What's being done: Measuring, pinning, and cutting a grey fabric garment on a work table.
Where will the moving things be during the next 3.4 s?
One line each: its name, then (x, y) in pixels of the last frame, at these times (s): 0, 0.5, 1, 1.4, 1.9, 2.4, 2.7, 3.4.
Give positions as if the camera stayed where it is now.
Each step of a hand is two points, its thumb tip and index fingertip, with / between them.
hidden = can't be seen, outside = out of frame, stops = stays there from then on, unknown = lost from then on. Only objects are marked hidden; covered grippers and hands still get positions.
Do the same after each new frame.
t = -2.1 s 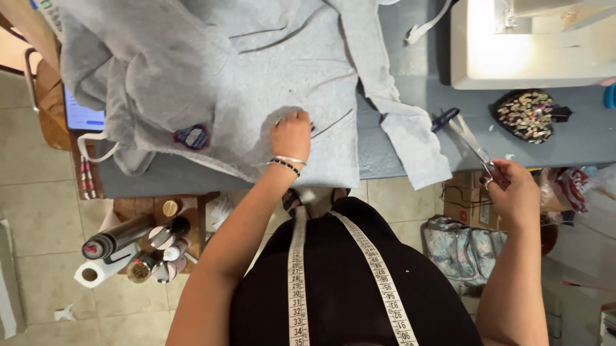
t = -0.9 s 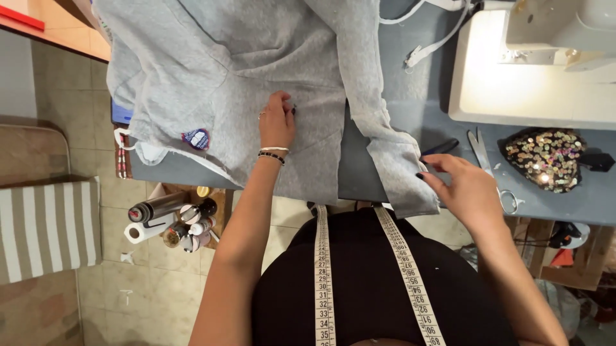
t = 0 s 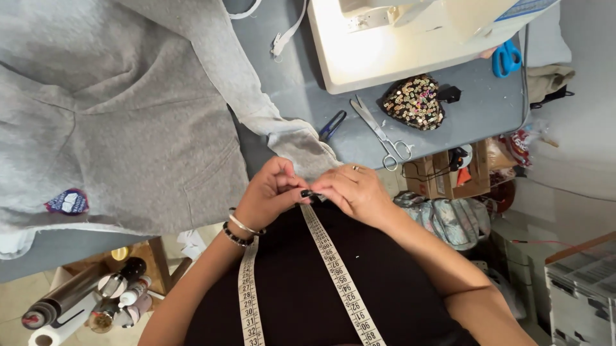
grey sweatshirt: (135, 125) (135, 125) (139, 147) (142, 143) (127, 135) (107, 163) (121, 153) (127, 133)
left hand: (307, 193)/(295, 177) (216, 241)/(200, 216) (146, 237)/(143, 229) (121, 236)/(118, 235) (62, 234)/(60, 225) outside (113, 296)/(113, 278) (78, 187)/(76, 164)
right hand: (320, 190)/(315, 188) (433, 99)/(435, 95) (277, 189)/(261, 171) (193, 232)/(176, 213) (185, 232)/(170, 230) (205, 300)/(191, 291) (234, 271)/(223, 261) (300, 170)/(312, 162)

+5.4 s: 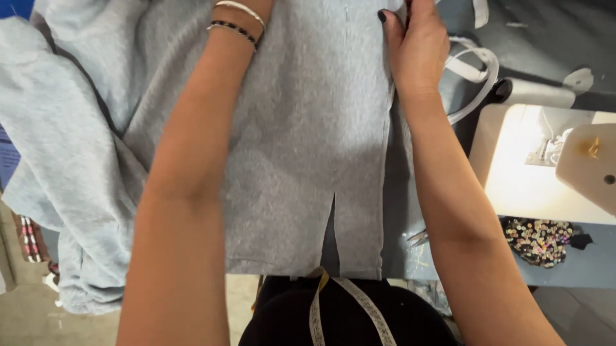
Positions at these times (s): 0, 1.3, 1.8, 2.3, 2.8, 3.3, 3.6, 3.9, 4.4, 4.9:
grey sweatshirt: (221, 135) (214, 163) (199, 173) (202, 178) (203, 177) (199, 181) (199, 181) (200, 181) (201, 180) (201, 152)
silver scissors: hidden (474, 246) (476, 254) (401, 324) (330, 255) (328, 231) stops
right hand: (390, 14)/(409, 7) (465, 266)/(471, 255) (472, 290)/(487, 270) (383, 345)/(389, 313) (321, 301)/(321, 296) (309, 266)/(319, 271) (306, 261)/(316, 261) (309, 260)/(322, 262) (312, 257)/(324, 263) (320, 256)/(316, 261)

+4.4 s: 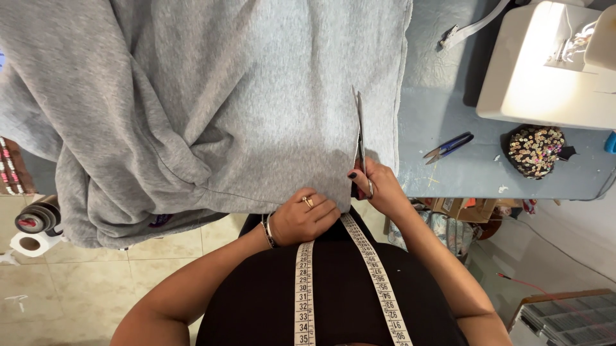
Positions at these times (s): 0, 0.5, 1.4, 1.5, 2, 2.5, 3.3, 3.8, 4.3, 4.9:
grey sweatshirt: (212, 108) (208, 78) (208, 78) (208, 78) (212, 78) (208, 86) (205, 83) (212, 77) stops
silver scissors: (361, 144) (365, 144) (368, 138) (369, 137) (360, 137) (358, 139) (360, 116) (362, 99) (364, 91) (368, 69)
small sewing pin: (354, 102) (353, 103) (301, 104) (297, 104) (277, 114) (277, 114) (277, 114) hidden hidden hidden
left hand: (336, 214)/(336, 212) (351, 106)/(354, 105) (310, 58)/(312, 66) (290, 78)/(289, 86) (346, 197)/(342, 181) (342, 188)/(345, 185) (344, 195)/(336, 196) stops
right hand: (348, 173)/(356, 182) (360, 167)/(351, 178) (358, 170)/(357, 178) (355, 171)/(354, 176) (345, 162)/(350, 171) (344, 163)/(350, 172) (351, 142)/(355, 157) (353, 122)/(355, 142) (352, 115)/(357, 138) (357, 95)/(362, 116)

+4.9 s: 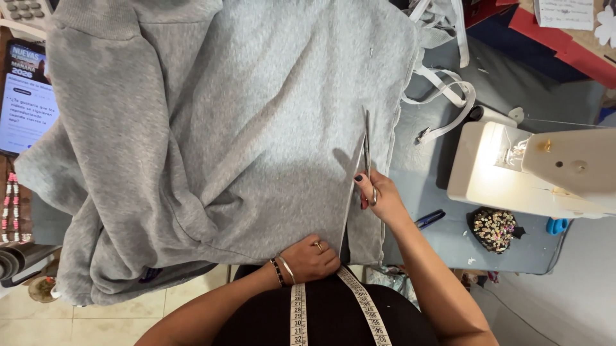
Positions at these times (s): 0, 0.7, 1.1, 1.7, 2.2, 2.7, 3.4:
grey sweatshirt: (221, 142) (217, 142) (215, 143) (218, 142) (227, 138) (243, 153) (242, 174)
silver scissors: (367, 157) (368, 136) (369, 117) (370, 103) (397, 167) (437, 202) (436, 203)
left hand: (337, 261)/(330, 262) (335, 254)/(330, 260) (333, 252)/(329, 259) (333, 253)/(330, 260) (332, 260)/(327, 262) (315, 274)/(310, 271) (252, 291)/(250, 287)
right hand: (357, 174)/(357, 191) (358, 156)/(360, 170) (360, 136)/(366, 159) (362, 120)/(367, 144) (381, 186)/(387, 190) (425, 230)/(446, 212) (362, 279)/(366, 269)

